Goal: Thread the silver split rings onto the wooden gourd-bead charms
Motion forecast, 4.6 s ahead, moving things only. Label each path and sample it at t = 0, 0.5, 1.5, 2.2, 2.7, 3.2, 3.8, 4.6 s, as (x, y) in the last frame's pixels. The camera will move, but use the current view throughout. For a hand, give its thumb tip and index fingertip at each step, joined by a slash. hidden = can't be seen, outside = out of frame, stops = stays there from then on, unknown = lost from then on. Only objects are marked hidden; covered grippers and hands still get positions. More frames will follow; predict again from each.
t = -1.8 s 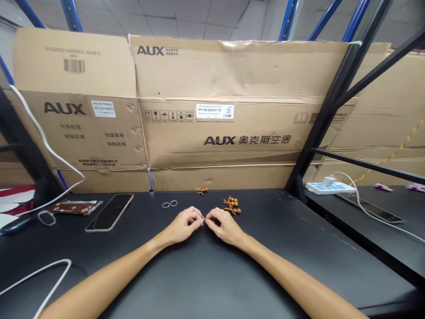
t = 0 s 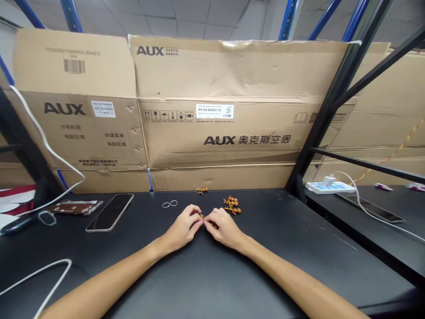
silver split ring: (203, 218) (204, 220) (203, 224) (204, 195) stops
wooden gourd-bead charm: (207, 220) (208, 219) (211, 221) (211, 194) stops
silver split ring: hidden hidden (185, 209) (185, 209) hidden hidden hidden (199, 220)
wooden gourd-bead charm: (234, 210) (234, 210) (234, 210) (234, 210) (234, 210) (234, 210) (224, 214) (209, 219)
left hand: (201, 221)/(204, 225) (203, 224)/(206, 228) (206, 232)/(203, 235) (204, 228)/(201, 212) (200, 223)/(196, 211) (199, 221)/(191, 206) (197, 219)/(194, 209) (196, 219)/(201, 221)
right hand: (206, 222)/(205, 226) (208, 219)/(206, 222) (208, 224)/(217, 234) (205, 224)/(204, 210) unknown

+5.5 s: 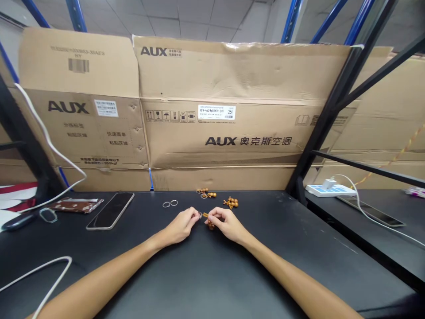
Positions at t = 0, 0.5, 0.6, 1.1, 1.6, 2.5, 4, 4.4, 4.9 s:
silver split ring: (200, 215) (206, 246) (206, 246) (203, 232) (201, 221) (202, 218) (204, 222) (204, 218) (203, 218)
wooden gourd-bead charm: (209, 222) (212, 222) (212, 221) (212, 221) (210, 222) (209, 226) (212, 233) (210, 222) (210, 222)
left hand: (199, 215)/(199, 221) (207, 234)/(209, 228) (211, 254)/(211, 243) (204, 232)/(208, 230) (201, 220)/(203, 225) (205, 220)/(205, 227) (205, 225)/(204, 231) (205, 218)/(202, 223) (204, 220)/(201, 226)
right hand: (208, 216)/(209, 221) (210, 214)/(211, 219) (210, 213)/(211, 218) (210, 213)/(211, 218) (209, 215)/(210, 220) (205, 219)/(208, 221) (204, 228)/(206, 226) (207, 223)/(206, 227) (207, 223)/(207, 226)

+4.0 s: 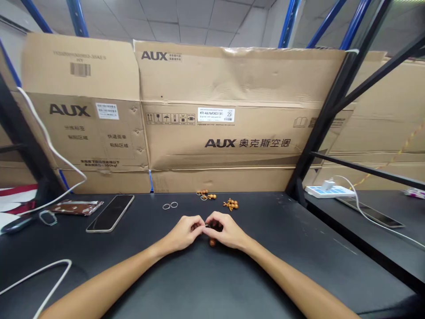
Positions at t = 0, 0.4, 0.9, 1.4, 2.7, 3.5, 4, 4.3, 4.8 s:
wooden gourd-bead charm: (212, 235) (211, 224) (210, 224) (210, 225) (210, 225) (203, 227) (205, 228) (208, 226) (202, 230)
left hand: (205, 226)/(205, 233) (205, 220)/(202, 225) (204, 222)/(202, 228) (204, 225)/(200, 234) (204, 219)/(206, 216) (206, 221)/(207, 218) (208, 223)/(211, 219) (207, 222)/(208, 219) (201, 220)/(205, 222)
right hand: (205, 230)/(207, 227) (207, 225)/(206, 229) (207, 225)/(207, 228) (206, 225)/(206, 227) (207, 224)/(204, 226) (204, 226)/(202, 232) (205, 222)/(207, 229) (207, 219)/(210, 225) (204, 224)/(206, 231)

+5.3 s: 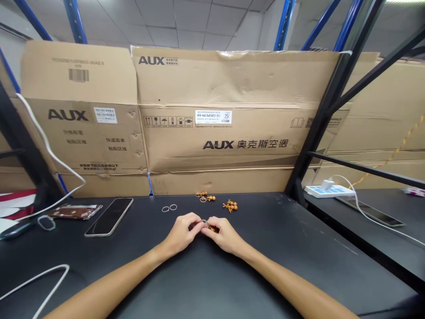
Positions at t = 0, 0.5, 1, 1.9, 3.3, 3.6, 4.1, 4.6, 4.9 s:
silver split ring: (204, 222) (201, 225) (202, 225) (198, 202) stops
wooden gourd-bead charm: (212, 228) (213, 228) (211, 223) (206, 200) stops
silver split ring: (173, 207) (173, 207) (173, 207) (173, 207) (198, 219) (197, 223) stops
wooden gourd-bead charm: (230, 207) (230, 207) (230, 207) (230, 207) (211, 222) (210, 222) (208, 224) stops
left hand: (203, 223)/(204, 226) (198, 224)/(197, 230) (200, 228)/(198, 229) (202, 231)/(203, 218) (198, 226)/(203, 224) (198, 225)/(197, 228) (195, 226)/(196, 230) (199, 219)/(198, 226) (200, 220)/(199, 228)
right hand: (202, 228)/(208, 236) (204, 231)/(209, 236) (206, 228)/(206, 222) (206, 231)/(203, 217) (213, 223)/(205, 219) (212, 222)/(209, 222) (211, 224)/(208, 225) (209, 223)/(207, 223) (206, 224)/(204, 225)

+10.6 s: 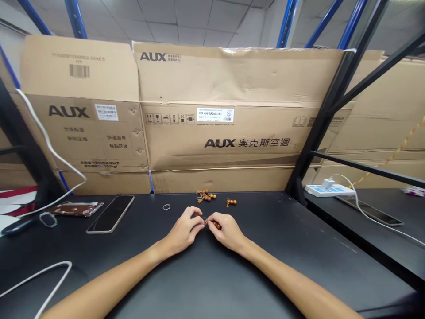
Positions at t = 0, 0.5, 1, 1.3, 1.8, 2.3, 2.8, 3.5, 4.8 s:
silver split ring: (205, 222) (204, 222) (206, 223) (206, 224) (202, 221) (199, 201) stops
wooden gourd-bead charm: (214, 224) (214, 226) (216, 223) (217, 220) (208, 215) (206, 201) stops
silver split ring: (166, 206) (166, 206) (166, 206) (166, 206) (166, 206) (166, 206) (166, 206) (167, 206) (200, 222)
wooden gourd-bead charm: (231, 202) (231, 202) (231, 202) (231, 202) (231, 202) (231, 202) (231, 202) (230, 202) (209, 222)
left hand: (203, 225)/(205, 227) (205, 228)/(206, 228) (203, 226)/(207, 229) (204, 227)/(206, 230) (204, 229)/(205, 229) (202, 228)/(204, 216) (202, 228)/(204, 216) (195, 220)/(183, 207) (198, 223)/(203, 227)
right hand: (210, 222)/(208, 225) (209, 224)/(207, 229) (211, 222)/(208, 225) (210, 222)/(208, 220) (208, 228)/(206, 225) (208, 227)/(206, 212) (205, 237)/(201, 216) (221, 212)/(224, 204) (211, 224)/(207, 223)

